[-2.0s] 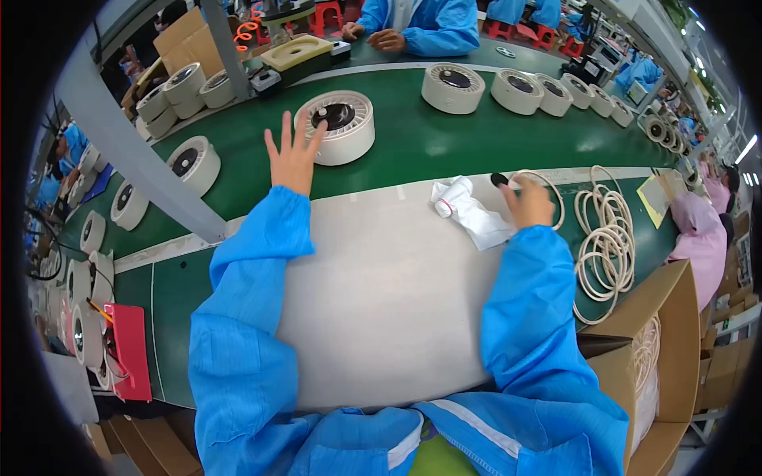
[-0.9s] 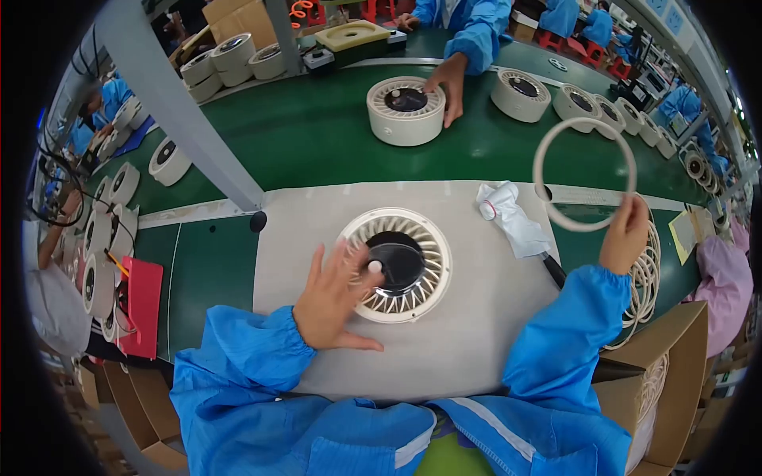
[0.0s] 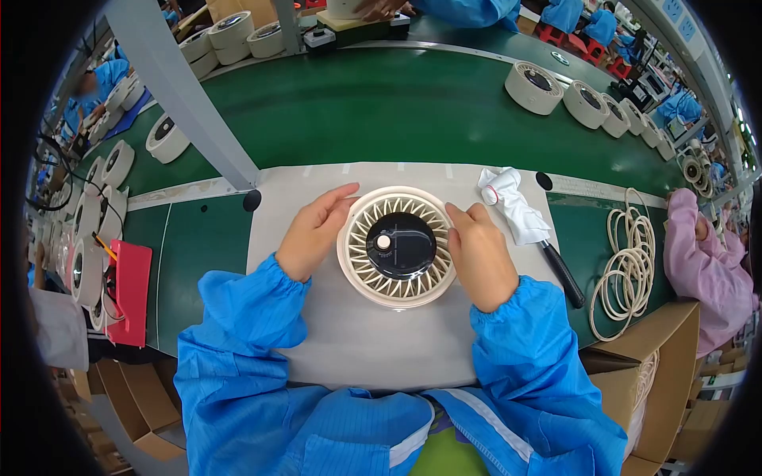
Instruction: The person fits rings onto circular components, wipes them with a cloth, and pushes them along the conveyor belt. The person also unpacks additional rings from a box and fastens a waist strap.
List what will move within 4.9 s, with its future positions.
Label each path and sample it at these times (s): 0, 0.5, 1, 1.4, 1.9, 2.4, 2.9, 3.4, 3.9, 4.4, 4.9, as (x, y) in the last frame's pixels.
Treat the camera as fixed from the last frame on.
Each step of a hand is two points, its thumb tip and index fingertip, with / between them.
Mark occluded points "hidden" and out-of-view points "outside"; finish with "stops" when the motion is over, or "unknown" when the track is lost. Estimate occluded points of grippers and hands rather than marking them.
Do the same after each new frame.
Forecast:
round white fan housing: (399, 246) (400, 243) (410, 244) (409, 243) (412, 248) (412, 249) (436, 250) (396, 117) (402, 103) stops
round white fan housing: (168, 137) (168, 137) (168, 137) (168, 137) (168, 137) (168, 137) (168, 137) (168, 137) (168, 137) (238, 88) (388, 219)
cloth-wrapped mallet: (520, 214) (520, 214) (505, 190) (465, 168) (475, 146) (492, 283) (522, 183) (522, 213) stops
cream plastic ring: (399, 246) (400, 245) (410, 242) (410, 242) (412, 249) (412, 248) (425, 246) (388, 111) (400, 94) stops
cream plastic ring: hidden hidden hidden hidden hidden hidden hidden hidden (643, 199) (504, 210) (526, 211)
left hand: (350, 204)/(354, 185) (386, 207)/(389, 178) (378, 211)/(371, 189) (369, 209)/(365, 189) (374, 210)/(370, 197) (375, 214)/(366, 201) (428, 317)/(463, 280) (396, 164)/(422, 124) (256, 90)/(247, 69) (239, 96)/(232, 89) (366, 285)/(389, 235)
right hand: (454, 235)/(450, 209) (406, 218)/(413, 180) (495, 185)/(515, 157) (468, 156)/(480, 137) (507, 115)/(500, 110) (527, 262)/(526, 211) (513, 196)/(524, 173) (588, 292)/(599, 292) (619, 241)/(632, 221) (536, 227)/(534, 211) (566, 223)/(563, 211)

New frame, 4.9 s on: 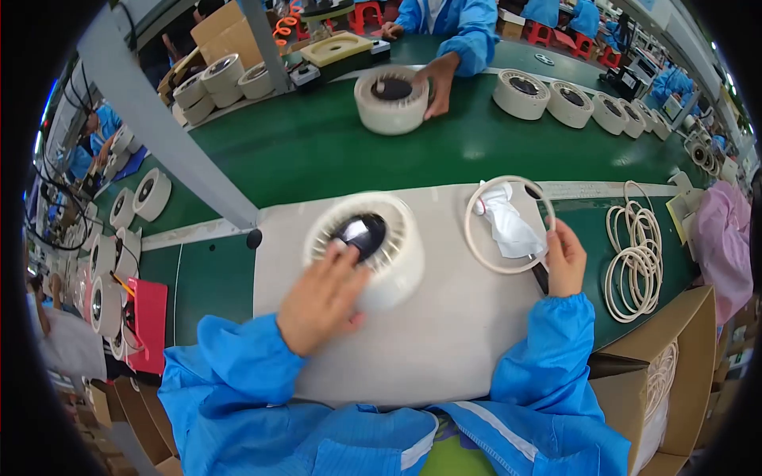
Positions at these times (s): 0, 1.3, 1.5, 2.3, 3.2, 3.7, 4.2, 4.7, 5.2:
round white fan housing: (363, 250) (358, 279) (362, 280) (372, 286) (381, 282) (369, 133) (337, 33) stops
cream plastic ring: (510, 225) (374, 277) (374, 280) (368, 286) (391, 284) (380, 128) (390, 126) (390, 126) hidden
pile of cream plastic rings: (635, 256) (635, 256) (635, 256) (635, 256) (637, 256) (643, 254) (646, 245) (642, 246) (636, 266)
left hand: (352, 311)/(363, 266) (355, 244)/(361, 216) (355, 239)/(358, 217) (351, 248)/(354, 230) (371, 339)/(388, 324) (380, 184)/(384, 147) (379, 193)/(380, 158) (382, 194)/(383, 159) unknown
right hand: (551, 232)/(548, 219) (394, 245)/(387, 216) (392, 243)/(382, 216) (379, 252)/(365, 226) (620, 277)/(633, 276) (624, 267)/(627, 270) (629, 237)/(639, 231) (620, 230)/(632, 224) (635, 258)/(644, 264)

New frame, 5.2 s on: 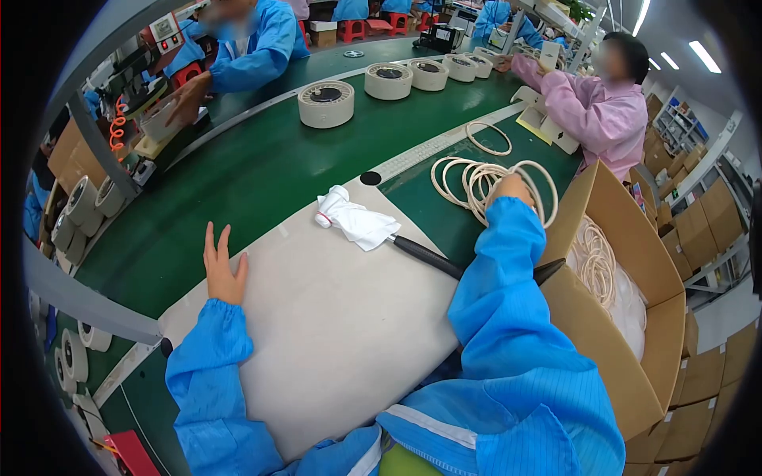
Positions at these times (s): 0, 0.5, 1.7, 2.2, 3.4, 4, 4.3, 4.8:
round white fan housing: (95, 334) (95, 334) (97, 323) (106, 283) (239, 328) (253, 325) (256, 323) (267, 318)
cloth-wrapped mallet: (364, 223) (364, 223) (364, 223) (364, 223) (364, 223) (364, 223) (364, 223) (285, 229)
cream plastic ring: (488, 138) (489, 138) (278, 289) (278, 283) (258, 321) (260, 323) (256, 323) (266, 318)
right hand: (499, 183)/(511, 183) (475, 139)/(476, 137) (301, 254)/(300, 259) (304, 253)/(300, 248) (289, 278)/(277, 266) (250, 296)/(236, 269) (256, 220)/(254, 187) (300, 220)/(296, 199)

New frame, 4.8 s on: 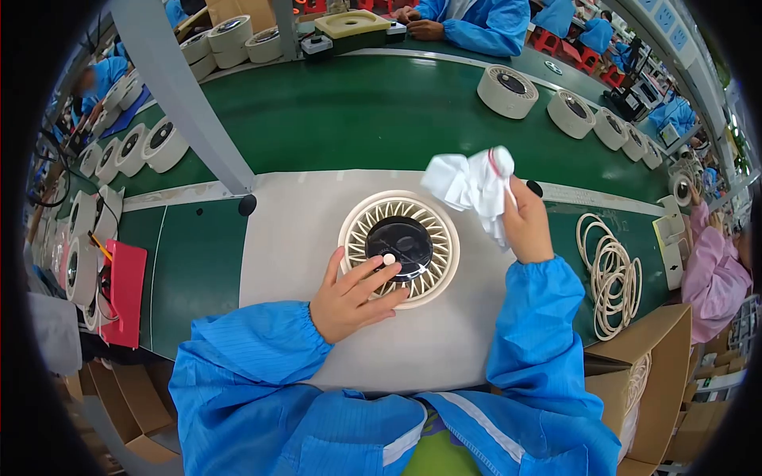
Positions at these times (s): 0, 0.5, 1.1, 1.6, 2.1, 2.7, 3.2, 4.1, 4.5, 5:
round white fan housing: (399, 249) (393, 247) (387, 110) (359, 6) stops
round white fan housing: (164, 144) (164, 144) (164, 144) (164, 144) (164, 144) (164, 144) (164, 144) (219, 113) (349, 143) (392, 253)
cloth-wrapped mallet: (474, 186) (364, 178) (536, 203) stops
cream plastic ring: (399, 249) (394, 247) (400, 103) (416, 94) (416, 94) (416, 94) hidden hidden hidden hidden
cream plastic ring: hidden hidden hidden (633, 292) (468, 168) (406, 231) (405, 239) (403, 241) (445, 198) (427, 205)
left hand: (388, 313)/(403, 295) (385, 309)/(401, 291) (381, 154)/(389, 122) (386, 156)/(380, 118) (367, 188)/(353, 153) (374, 198)/(379, 188) (380, 206)/(385, 191) (232, 109)/(222, 105) (337, 194)/(339, 147) (335, 225)/(343, 206)
right hand: (496, 188)/(500, 168) (408, 170)/(405, 156) (544, 206)/(550, 192) (632, 276)/(634, 282) (508, 197)/(501, 187) (444, 211)/(439, 192) (440, 217)/(435, 201) (434, 216)/(430, 206) (481, 194)/(481, 178) (477, 188)/(471, 168)

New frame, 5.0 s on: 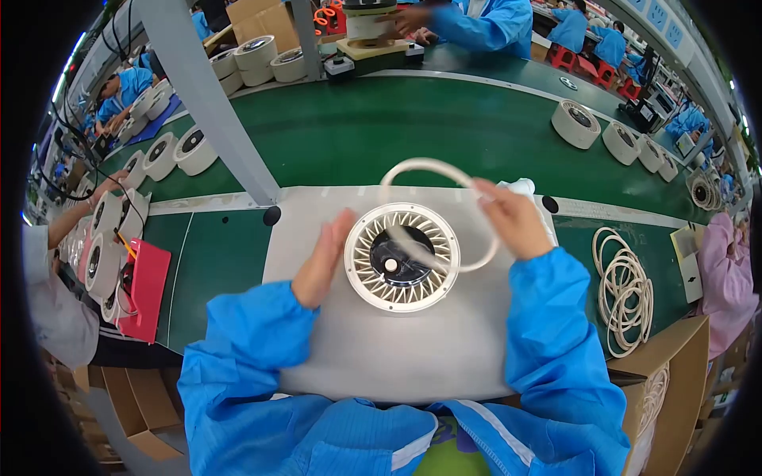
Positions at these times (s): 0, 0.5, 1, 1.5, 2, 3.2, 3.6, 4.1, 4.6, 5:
round white fan housing: (402, 257) (403, 253) (406, 253) (413, 261) (415, 238) (436, 24) stops
cream plastic ring: (439, 215) (405, 252) (408, 254) (413, 261) (422, 237) (428, 115) (428, 115) (428, 115) (428, 115) hidden
cream plastic ring: hidden hidden hidden hidden (616, 252) (442, 220) (427, 243) stops
left hand: (351, 232)/(360, 216) (351, 220)/(379, 222) (398, 226)/(400, 193) (405, 232)/(406, 193) (392, 303)/(418, 270) (377, 220)/(374, 183) (385, 215)/(399, 217) (391, 224)/(399, 230) (390, 222)/(398, 227) (375, 200)/(375, 190)
right hand: (488, 199)/(482, 181) (444, 219)/(435, 202) (424, 223)/(424, 197) (423, 222)/(423, 184) (595, 245)/(608, 248) (477, 216)/(464, 219) (463, 227)/(465, 209) (464, 228)/(461, 218) (466, 224)/(460, 220) (470, 222)/(465, 216)

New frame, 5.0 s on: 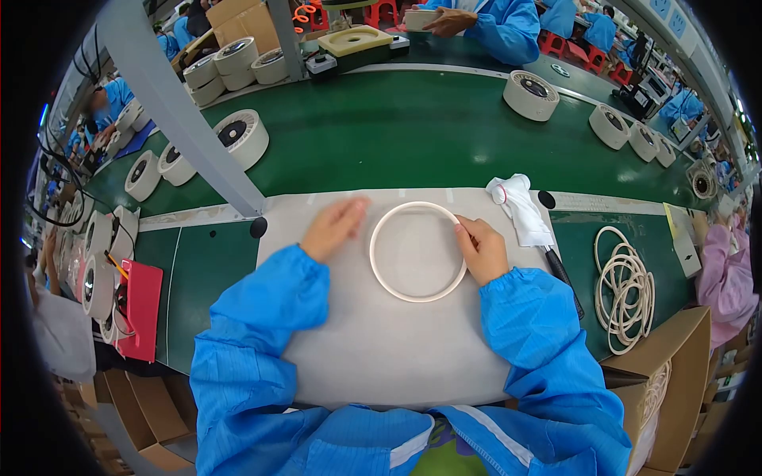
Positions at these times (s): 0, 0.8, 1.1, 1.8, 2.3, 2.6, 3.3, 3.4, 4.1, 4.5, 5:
round white fan housing: (242, 139) (326, 182) (378, 274) (383, 276) (391, 275) (400, 281) (405, 167) (395, 144) (426, 138) stops
round white fan housing: (177, 162) (177, 162) (177, 162) (177, 162) (177, 162) (177, 162) (177, 162) (177, 162) (229, 131) (252, 124) (378, 265)
cream plastic ring: (418, 251) (452, 230) (464, 202) (386, 274) (392, 274) (400, 281) (404, 158) (395, 135) (426, 127) stops
cream plastic ring: hidden hidden hidden hidden hidden hidden (624, 244) (636, 239) (633, 214) (461, 261) (498, 252)
left hand: (360, 208)/(360, 196) (337, 232)/(334, 178) (377, 315)/(369, 259) (349, 257)/(342, 226) (383, 239)/(381, 209) (379, 231)/(366, 185) (392, 221)/(410, 187) (388, 188)/(401, 152) (240, 135)/(232, 121) (270, 133)/(258, 115) (348, 311)/(371, 287)
right hand: (461, 225)/(457, 219) (492, 217)/(490, 205) (500, 206)/(493, 197) (443, 264)/(444, 238) (402, 249)/(406, 212) (407, 235)/(411, 188) (606, 231)/(613, 238) (623, 225)/(626, 230) (641, 228)/(636, 225) (496, 291)/(498, 287) (538, 228)/(537, 223)

